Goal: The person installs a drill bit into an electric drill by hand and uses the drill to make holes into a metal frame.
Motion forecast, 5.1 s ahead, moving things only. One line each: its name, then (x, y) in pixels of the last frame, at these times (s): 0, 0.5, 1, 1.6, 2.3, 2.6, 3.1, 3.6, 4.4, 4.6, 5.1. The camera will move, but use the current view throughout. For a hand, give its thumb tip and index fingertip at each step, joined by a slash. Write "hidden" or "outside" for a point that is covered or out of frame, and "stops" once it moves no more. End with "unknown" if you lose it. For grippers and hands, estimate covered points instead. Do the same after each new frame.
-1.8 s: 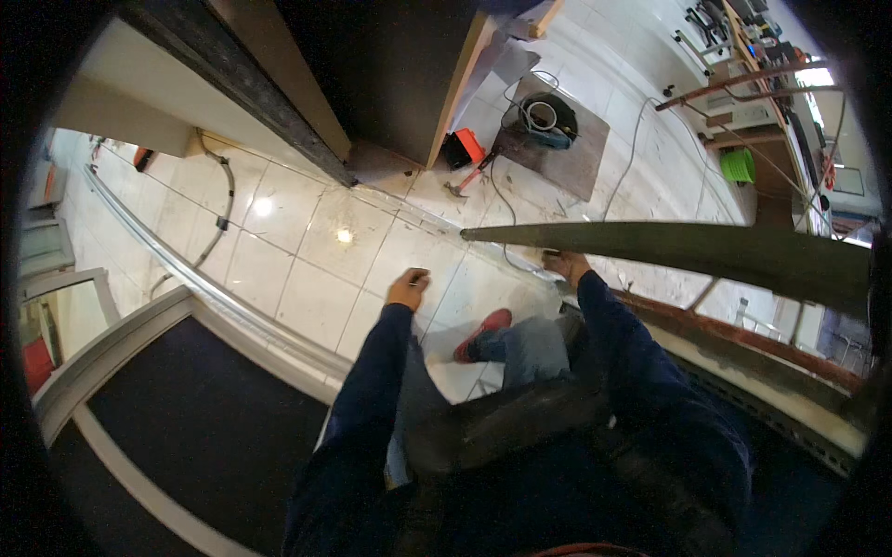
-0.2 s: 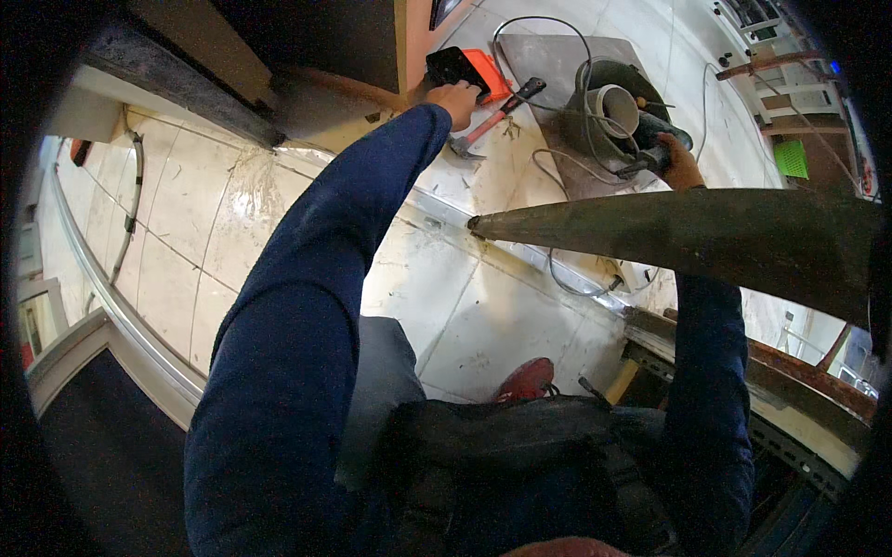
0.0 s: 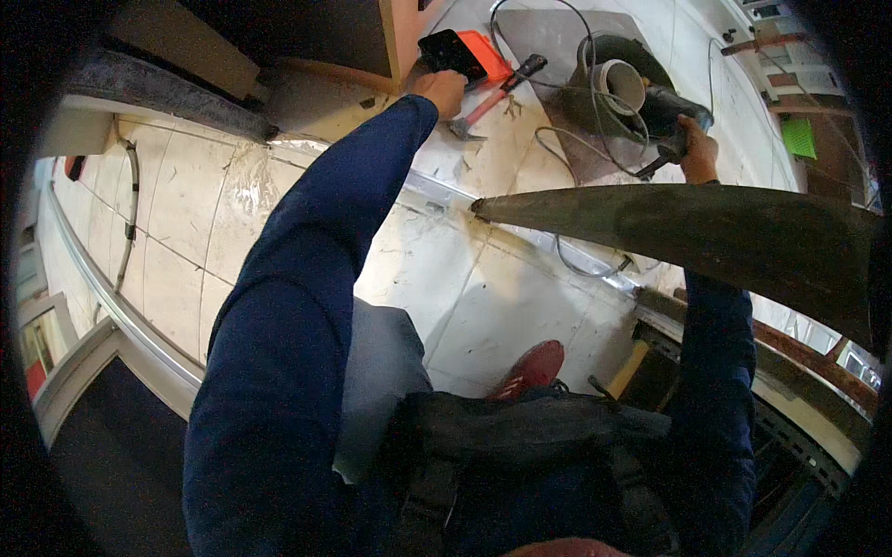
teal corded electric drill: (675, 114) (798, 193) (652, 346) (733, 464) hidden hidden hidden hidden hidden hidden hidden
left hand: (445, 101)/(454, 89) (448, 178)/(451, 172) (388, 194)/(391, 188) (650, 360)/(649, 345) unknown
right hand: (664, 121)/(667, 125) (803, 293)/(788, 281) (655, 391)/(637, 359) (665, 453)/(659, 421) unknown

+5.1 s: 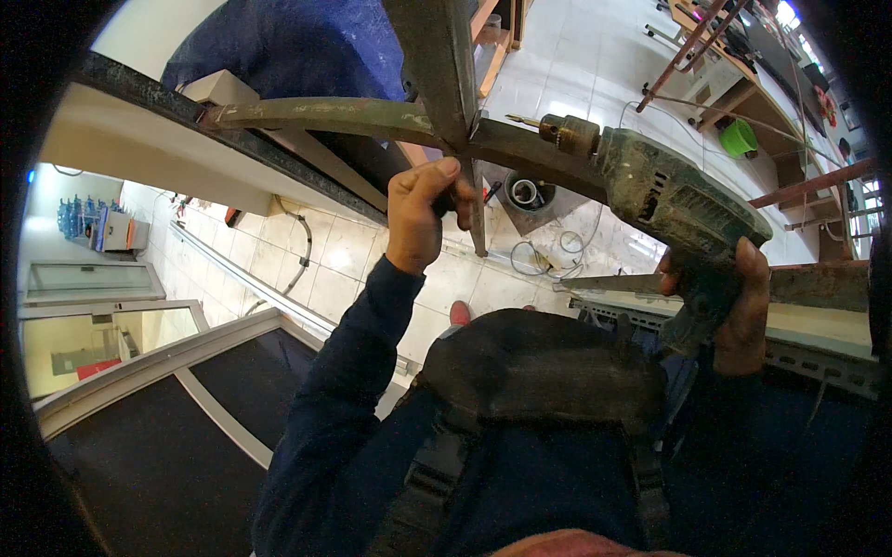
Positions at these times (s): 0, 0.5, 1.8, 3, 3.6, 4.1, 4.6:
teal corded electric drill: (672, 198) (611, 248) (523, 323) (435, 260) (682, 268) (666, 215) (670, 199)
small metal screw: hidden hidden (445, 255) (320, 258) (514, 152) (485, 127) (480, 128)
left hand: (445, 162)/(465, 191) (441, 251)/(449, 255) (450, 253)/(448, 261) (317, 266)/(323, 255) (512, 180)/(524, 158) (495, 173)/(509, 140) (484, 170)/(505, 139)
right hand: (746, 239)/(684, 217) (667, 271)/(634, 240) (530, 321)/(535, 311) (450, 287)/(455, 238) (713, 336)/(715, 248) (719, 249)/(692, 194) (731, 219)/(696, 183)

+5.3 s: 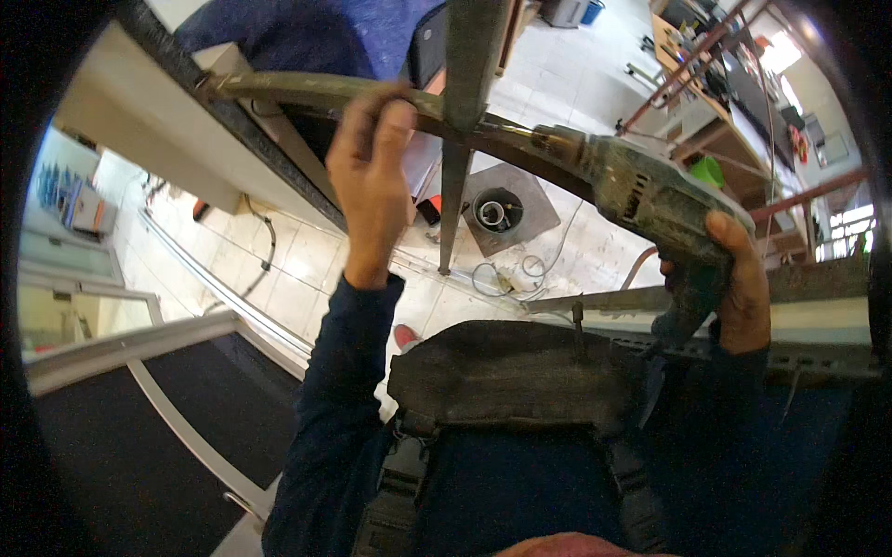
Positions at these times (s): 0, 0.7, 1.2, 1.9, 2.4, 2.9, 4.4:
teal corded electric drill: (658, 202) (656, 204) (655, 203) (655, 201) (656, 200) (653, 198) (631, 172)
left hand: (417, 102)/(424, 88) outside outside outside outside outside outside
right hand: (715, 212)/(679, 204) (712, 215)/(675, 187) (712, 209)/(678, 186) (712, 211)/(678, 186) (714, 205)/(677, 183) (707, 211)/(673, 180) (690, 211)/(661, 147)

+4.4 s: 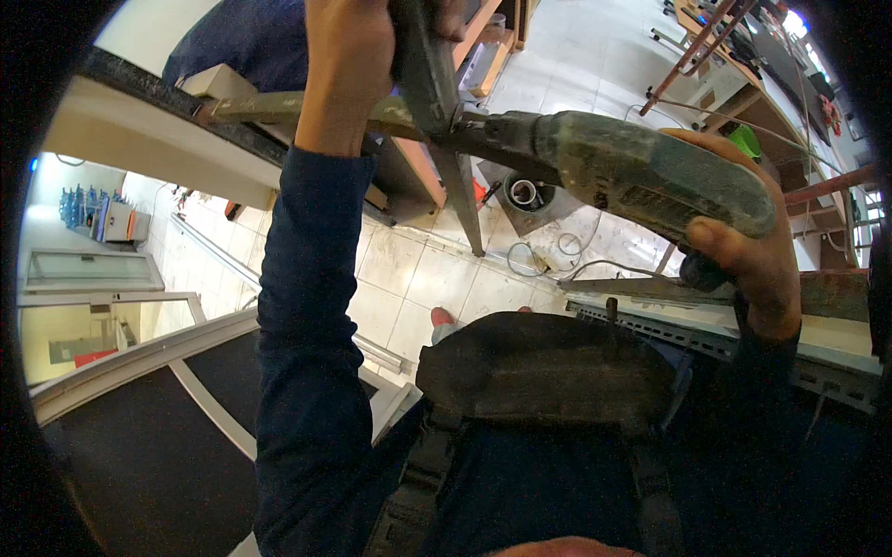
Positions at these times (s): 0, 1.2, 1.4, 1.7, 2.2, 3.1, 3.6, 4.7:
teal corded electric drill: (638, 171) (516, 361) (521, 362) (532, 370) (512, 328) (531, 312) (548, 313) (592, 255)
small metal screw: hidden hidden hidden hidden hidden (437, 229) (466, 217) hidden
left hand: outside (487, 304)/(487, 303) (509, 291)/(511, 290) (516, 286)/(516, 285) (488, 289)/(491, 296) (424, 227)/(443, 228) (457, 208)/(470, 215) (466, 132)/(494, 129)
right hand: (706, 228)/(678, 134) (516, 377)/(525, 356) (523, 378)/(530, 354) (536, 379)/(546, 359) (511, 341)/(524, 324) (546, 342)/(554, 297) (552, 343)/(572, 301) (631, 266)/(609, 227)

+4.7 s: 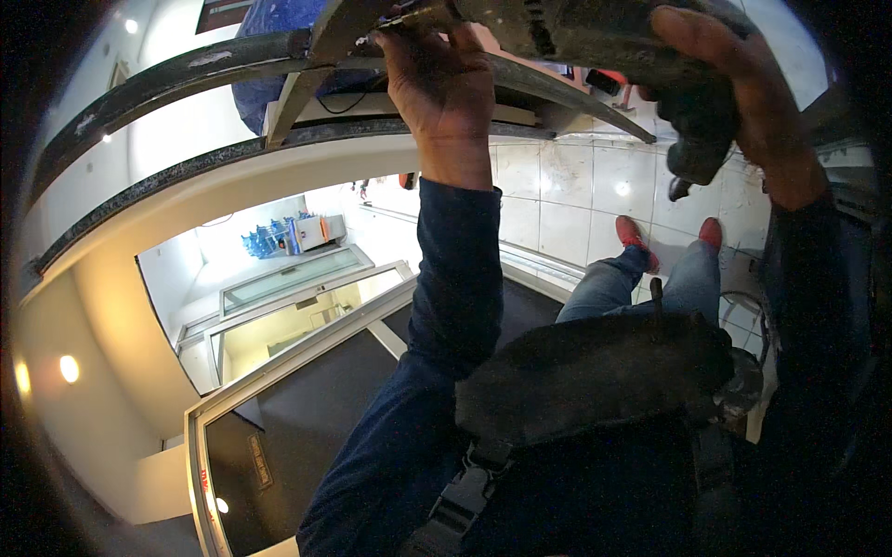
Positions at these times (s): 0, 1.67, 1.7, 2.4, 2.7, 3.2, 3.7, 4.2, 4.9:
teal corded electric drill: (606, 39) (597, 45) (595, 44) (553, 32) (550, 36) (557, 31) (544, 35) (546, 36) (606, 65)
small metal screw: hidden (346, 33) (345, 33) (346, 30) (333, 42) (334, 43) (324, 49) (332, 40) (386, 48)
left hand: (381, 27)/(402, 3) (347, 37)/(368, 6) (346, 36)/(367, 5) (351, 40)/(369, 11) (335, 44)/(350, 17) (347, 42)/(354, 15) (330, 58)/(344, 23) (332, 59)/(354, 23) (355, 62)/(371, 33)
right hand: (657, 11)/outside outside outside outside (641, 20)/outside (659, 23)/outside (657, 31)/(632, 0) (654, 32)/outside (682, 75)/(653, 34)

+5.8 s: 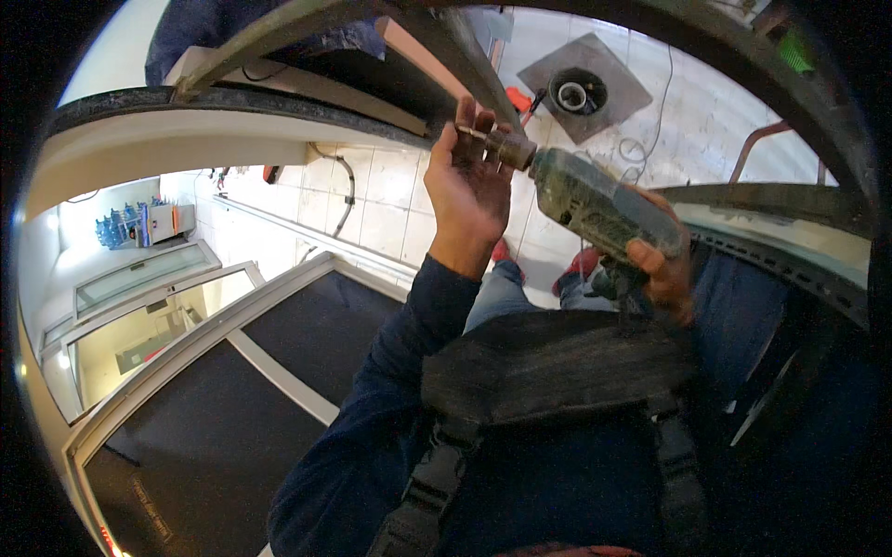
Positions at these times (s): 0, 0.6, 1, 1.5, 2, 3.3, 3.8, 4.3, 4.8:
teal corded electric drill: (599, 206) (574, 234) (585, 235) (622, 224) (638, 162) (646, 102) (594, 97) (588, 96) (584, 98)
small metal screw: (457, 127) (476, 164) (478, 155) (498, 114) (492, 38) hidden hidden hidden hidden
left hand: (445, 129)/(467, 103) (465, 157)/(480, 149) (461, 154)/(477, 148) (477, 108)/(495, 99) (477, 39)/(499, 28) (445, 11)/outside (429, 8)/outside (439, 2)/outside (428, 19)/outside
right hand: (629, 244)/(626, 190) (581, 270)/(598, 221) (612, 260)/(599, 230) (652, 261)/(645, 210) (680, 210)/(669, 152) (703, 142)/(665, 93) (669, 157)/(643, 114) (654, 139)/(631, 99) (651, 135)/(633, 96)

